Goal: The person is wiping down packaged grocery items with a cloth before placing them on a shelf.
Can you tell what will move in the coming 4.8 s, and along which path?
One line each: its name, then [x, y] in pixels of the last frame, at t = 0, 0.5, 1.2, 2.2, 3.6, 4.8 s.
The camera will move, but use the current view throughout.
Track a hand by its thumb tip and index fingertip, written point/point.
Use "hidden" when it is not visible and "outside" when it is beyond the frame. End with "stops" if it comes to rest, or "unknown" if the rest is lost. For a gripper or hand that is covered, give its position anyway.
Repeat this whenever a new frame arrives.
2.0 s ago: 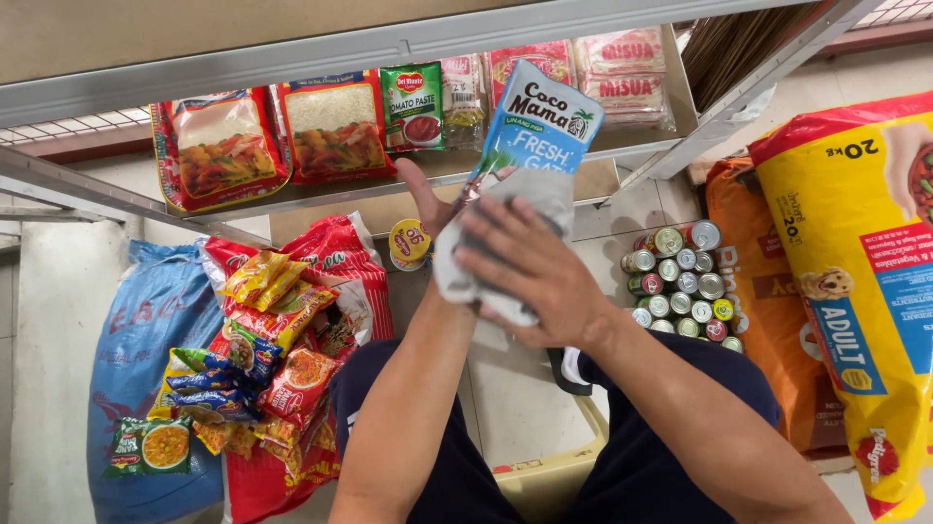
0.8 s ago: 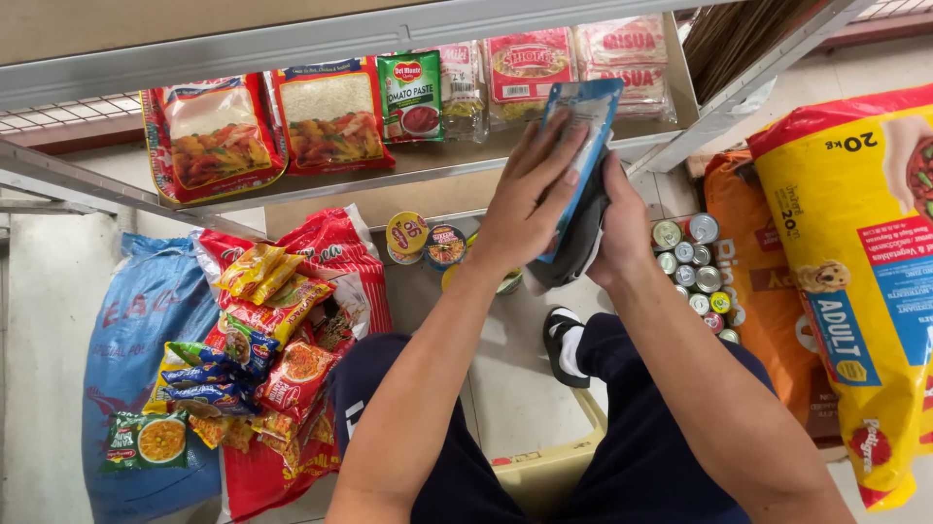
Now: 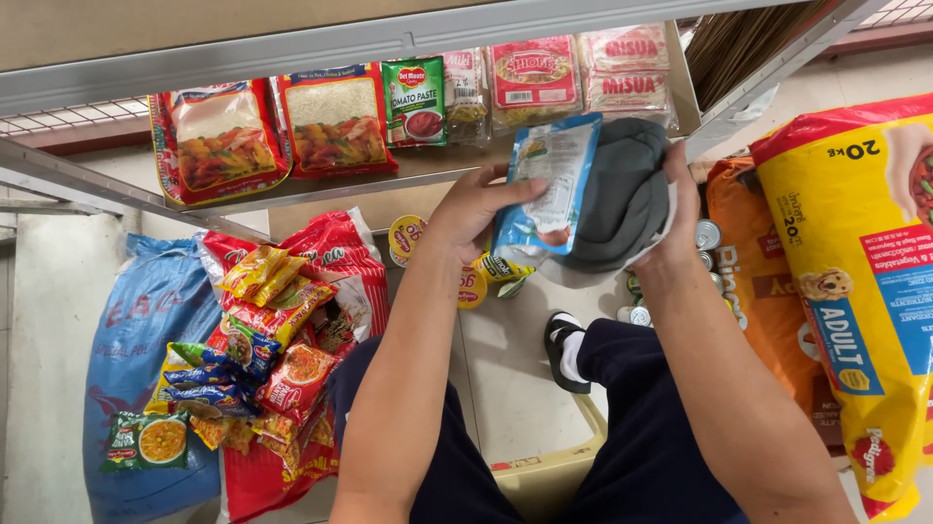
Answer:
blue Coco Mama coconut milk pouch: [547, 186] [553, 172] [531, 181] [522, 170] [563, 140] [542, 197]
gray wiping cloth: [620, 196] [702, 151] [573, 166] [563, 157] [524, 232] [596, 153]
left hand: [544, 186]/[528, 166] [508, 152]/[546, 144] [423, 150]/[538, 144] [400, 164]/[517, 134] [421, 155]/[531, 149] [447, 172]/[549, 163]
right hand: [685, 138]/[633, 127] [772, 188]/[751, 140] [541, 223]/[526, 162] [536, 213]/[530, 142] [501, 282]/[480, 232] [562, 182]/[546, 140]

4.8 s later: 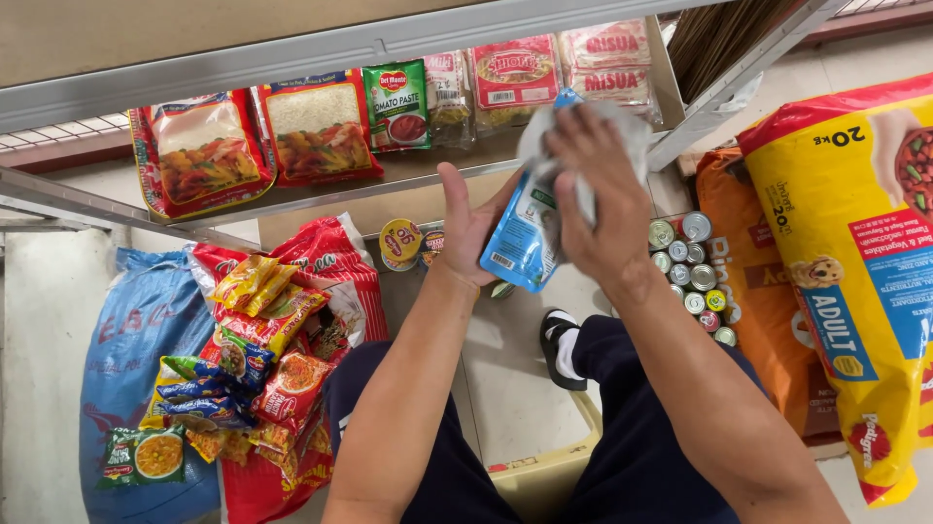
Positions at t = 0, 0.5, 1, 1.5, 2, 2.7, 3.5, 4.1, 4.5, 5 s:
blue Coco Mama coconut milk pouch: [535, 201] [524, 153] [500, 153] [517, 140] [517, 218] [542, 141] [533, 143] [542, 202] [551, 139] [516, 185]
gray wiping cloth: [586, 157] [549, 196] [511, 213] [511, 196] [555, 178] [521, 209] [525, 196] [585, 145] [539, 186] [554, 159]
left hand: [439, 179]/[540, 166] [396, 167]/[506, 150] [373, 171]/[489, 139] [400, 168]/[488, 142] [429, 163]/[528, 154] [420, 155]/[513, 146] [401, 168]/[507, 153] [440, 180]/[540, 164] [430, 176]/[522, 165] [412, 164]/[520, 145]
right hand: [553, 187]/[535, 145] [514, 265]/[486, 213] [505, 270]/[473, 221] [505, 250]/[478, 199] [523, 213]/[504, 183] [488, 270]/[461, 242] [519, 250]/[483, 203] [561, 179]/[540, 135] [520, 235]/[495, 187] [532, 190]/[511, 158]

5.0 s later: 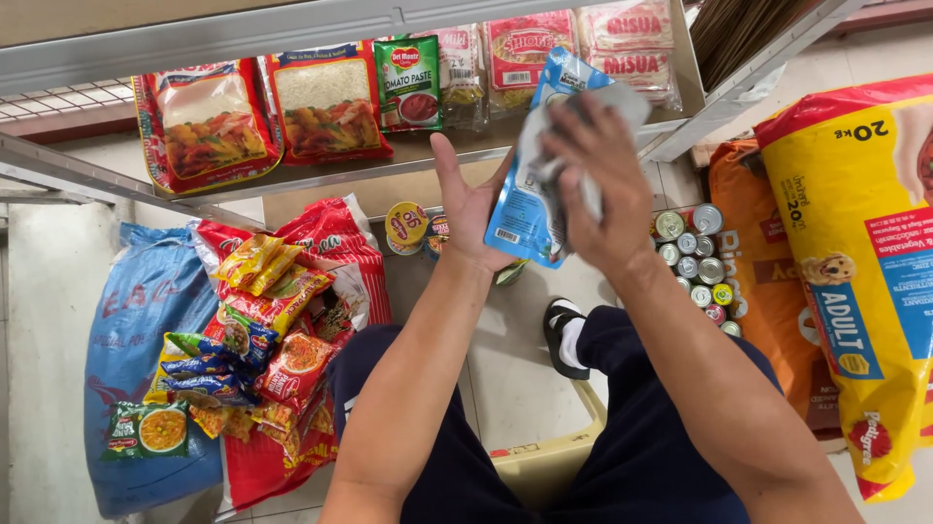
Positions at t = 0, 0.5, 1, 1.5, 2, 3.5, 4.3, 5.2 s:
blue Coco Mama coconut milk pouch: [536, 172] [551, 174] [564, 197] [539, 151] [564, 168] outside outside outside
gray wiping cloth: [580, 146] [621, 134] [621, 128] [692, 139] [617, 126] [661, 173] [651, 179] [522, 292]
left hand: [429, 146]/[542, 130] [444, 153]/[555, 140] [467, 149]/[572, 146] [475, 136]/[528, 125] [533, 159]/[550, 130] outside outside outside
right hand: [555, 177]/[534, 143] [581, 156]/[561, 125] [597, 153]/[576, 125] [731, 161]/[701, 147] [608, 123]/[624, 128] [763, 142]/[705, 132] [744, 145]/[698, 149] [496, 270]/[514, 285]

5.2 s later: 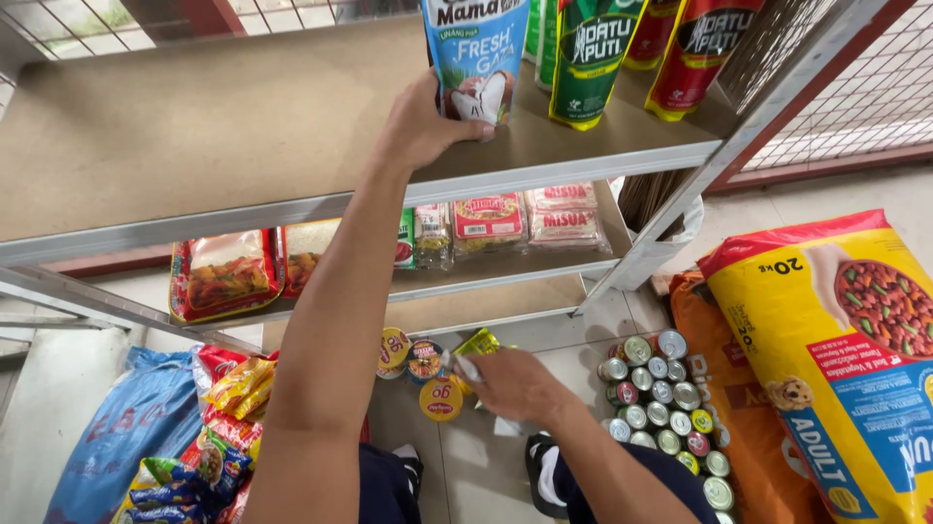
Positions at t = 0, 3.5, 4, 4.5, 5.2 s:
blue Coco Mama coconut milk pouch: [475, 51] hidden hidden hidden [583, 180]
gray wiping cloth: [488, 390] hidden hidden hidden [625, 351]
yellow Minola oil pouch: hidden [492, 223] [477, 242] [487, 287] [536, 367]
left hand: [488, 136]/[464, 91] [487, 222]/[480, 208] [464, 251]/[465, 245] [458, 264]/[462, 259] [496, 334]/[528, 328]

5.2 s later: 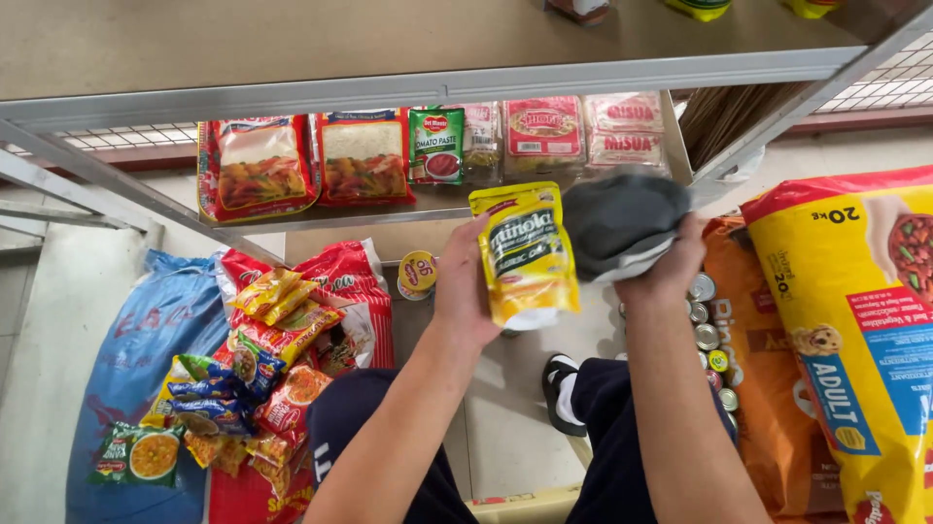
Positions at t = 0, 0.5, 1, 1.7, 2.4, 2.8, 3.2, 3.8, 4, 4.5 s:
gray wiping cloth: [624, 223] [609, 201] [492, 224] [462, 269] [474, 205] [493, 197] [501, 189] [455, 257] [476, 226] [460, 237]
yellow Minola oil pouch: [525, 255] [505, 214] [500, 153] [487, 157] [450, 211] [472, 236] [476, 243] [473, 168] [473, 154] [477, 158]
left hand: [479, 213]/[516, 208] [423, 204]/[476, 187] [399, 195]/[477, 171] [388, 228]/[475, 198] [369, 203]/[460, 179] [380, 207]/[473, 187] [376, 214]/[474, 200] [364, 216]/[460, 195] [378, 218]/[467, 196] [370, 211]/[469, 198]
right hand: [739, 199]/[703, 151] [689, 176]/[644, 149] [527, 297]/[474, 236] [446, 337]/[431, 265] [455, 267]/[451, 197] [472, 251]/[468, 185] [472, 243]/[472, 174] [437, 324]/[422, 244] [456, 285]/[443, 215] [447, 290]/[432, 228]

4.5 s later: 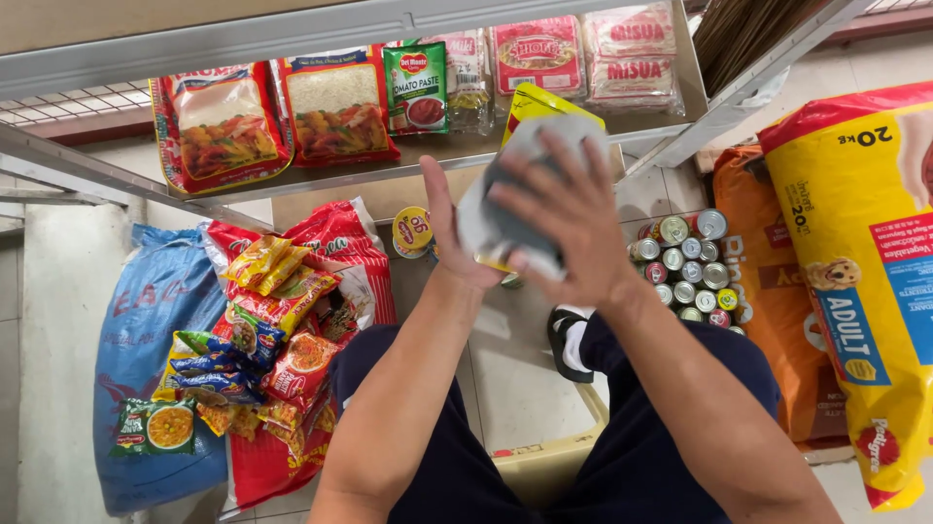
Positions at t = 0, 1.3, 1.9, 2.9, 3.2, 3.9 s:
gray wiping cloth: [528, 201] [524, 219] [571, 142] [566, 171] [576, 161] [544, 193]
yellow Minola oil pouch: [548, 114] [543, 114] [531, 185] [530, 176] [536, 184] [544, 125]
left hand: [424, 166]/[536, 158] [416, 150]/[535, 135] [426, 158]/[537, 137] [439, 166]/[535, 144] [437, 161]/[541, 133] [432, 162]/[533, 137]
right hand: [508, 257]/[496, 188] [510, 280]/[479, 218] [560, 197]/[533, 148] [539, 234]/[521, 165] [562, 231]/[548, 154] [546, 254]/[512, 198]

